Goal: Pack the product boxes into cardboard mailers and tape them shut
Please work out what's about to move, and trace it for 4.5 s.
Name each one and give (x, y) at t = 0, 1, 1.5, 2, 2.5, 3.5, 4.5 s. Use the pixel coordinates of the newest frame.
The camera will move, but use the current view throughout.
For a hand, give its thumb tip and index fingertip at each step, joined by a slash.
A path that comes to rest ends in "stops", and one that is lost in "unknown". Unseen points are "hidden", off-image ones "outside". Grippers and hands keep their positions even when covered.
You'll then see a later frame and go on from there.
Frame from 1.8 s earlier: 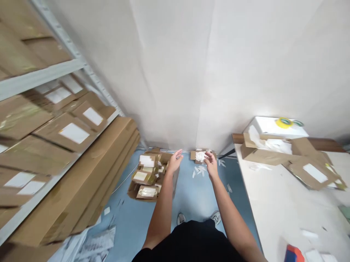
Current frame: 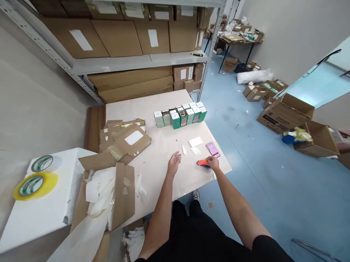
orange and blue tape dispenser: (205, 163) (197, 156) (172, 165) (155, 164) (79, 201) (36, 220) (36, 220)
left hand: (181, 157)/(179, 152) (193, 151)/(192, 148) (163, 158)/(165, 160) (116, 193)/(91, 182) outside (60, 208)/(60, 198) (166, 142)/(165, 136)
right hand: (207, 160)/(207, 159) (202, 162)/(200, 159) (179, 170)/(177, 165) (158, 169)/(160, 164) (86, 205)/(89, 198) (93, 196)/(88, 188) (182, 134)/(181, 128)

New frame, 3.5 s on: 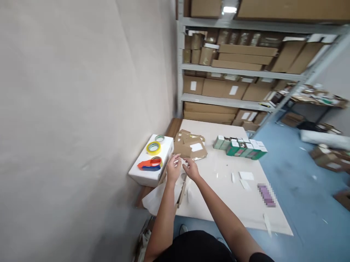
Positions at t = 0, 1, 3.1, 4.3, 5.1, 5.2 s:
green and white product box: (233, 148) (233, 148) (226, 181) (225, 181) (225, 183) (225, 184)
left hand: (180, 160)/(180, 155) (233, 156)/(232, 152) (224, 181)/(225, 175) (222, 175)/(217, 169) (225, 180)/(224, 176) (224, 179)/(223, 176)
right hand: (184, 165)/(182, 160) (245, 158)/(244, 152) (229, 188)/(233, 182) (229, 193)/(228, 183) (228, 184)/(228, 181) (229, 183)/(228, 182)

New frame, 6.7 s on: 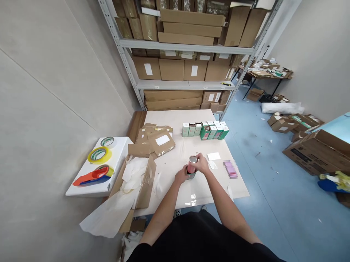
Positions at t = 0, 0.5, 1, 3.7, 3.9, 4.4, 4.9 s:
green and white product box: (190, 172) (200, 175) stops
pink tumbler with steel rim: (192, 165) (213, 151) (213, 156) (210, 136) (211, 137) (203, 141) (201, 145)
left hand: (189, 177)/(187, 165) (189, 170)/(181, 159) (202, 147)/(186, 131) unknown
right hand: (192, 164)/(195, 158) (199, 142)/(200, 135) (204, 149)/(201, 135) (204, 149)/(210, 129) (202, 152)/(210, 130) (199, 155)/(209, 132) (199, 157)/(206, 135)

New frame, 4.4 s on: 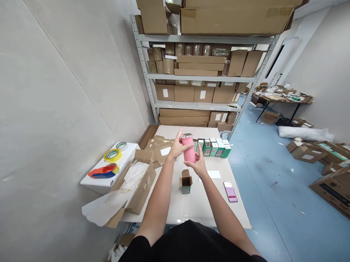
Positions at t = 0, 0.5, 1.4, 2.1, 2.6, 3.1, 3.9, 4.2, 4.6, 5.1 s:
green and white product box: (186, 184) (186, 184) (186, 184) (185, 183) (183, 182) (184, 184) (184, 182) (177, 171) (173, 167) (173, 169)
pink tumbler with steel rim: (188, 148) (187, 153) (186, 167) (186, 181) hidden hidden hidden hidden hidden hidden
left hand: (193, 145)/(182, 129) (191, 147)/(180, 132) (187, 164)/(186, 155) (185, 181)/(184, 174) (185, 182)/(183, 175) (182, 183)/(185, 179) (183, 188)/(185, 180) unknown
right hand: (186, 162)/(199, 144) (185, 164)/(197, 147) (193, 175)/(195, 172) (191, 178)/(192, 184) (186, 184)/(188, 181) (189, 186)/(190, 183) (187, 183)/(189, 182) (179, 171)/(180, 169) (173, 170)/(176, 165) (181, 175)/(182, 168)

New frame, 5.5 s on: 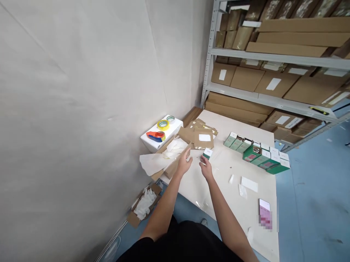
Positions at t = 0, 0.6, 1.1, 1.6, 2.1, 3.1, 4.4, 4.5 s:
orange and blue tape dispenser: (156, 136) (154, 138) (167, 134) (210, 162) (238, 202) (243, 213) stops
left hand: (191, 158)/(190, 148) (141, 149)/(140, 141) (141, 143)/(141, 137) (186, 145)/(186, 141) (219, 166)/(218, 160) (199, 159)/(199, 154) (192, 136)/(193, 134) (192, 137)/(194, 135)
right hand: (199, 163)/(200, 156) (155, 142)/(154, 138) (166, 139)/(165, 138) (209, 169)/(208, 169) (239, 210)/(238, 206) (221, 168)/(221, 164) (203, 142)/(206, 139) (205, 142)/(207, 140)

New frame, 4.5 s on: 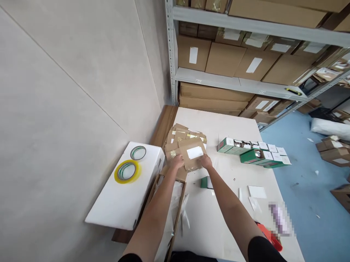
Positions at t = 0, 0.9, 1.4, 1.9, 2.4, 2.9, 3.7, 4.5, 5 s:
brown cardboard mailer with white label: (189, 154) (194, 146) (220, 148) (241, 202) (230, 226) (237, 229) (236, 225) (233, 221) (234, 221)
left hand: (183, 162)/(183, 157) (181, 153)/(174, 147) (194, 147)/(189, 142) (212, 207)/(206, 194) (217, 231)/(206, 213) (224, 225)/(220, 219) (221, 216)/(221, 208) (229, 229)/(224, 215) (233, 239)/(225, 215)
right hand: (199, 160)/(201, 155) (217, 156)/(218, 156) (255, 171)/(254, 166) (278, 228)/(271, 214) unknown

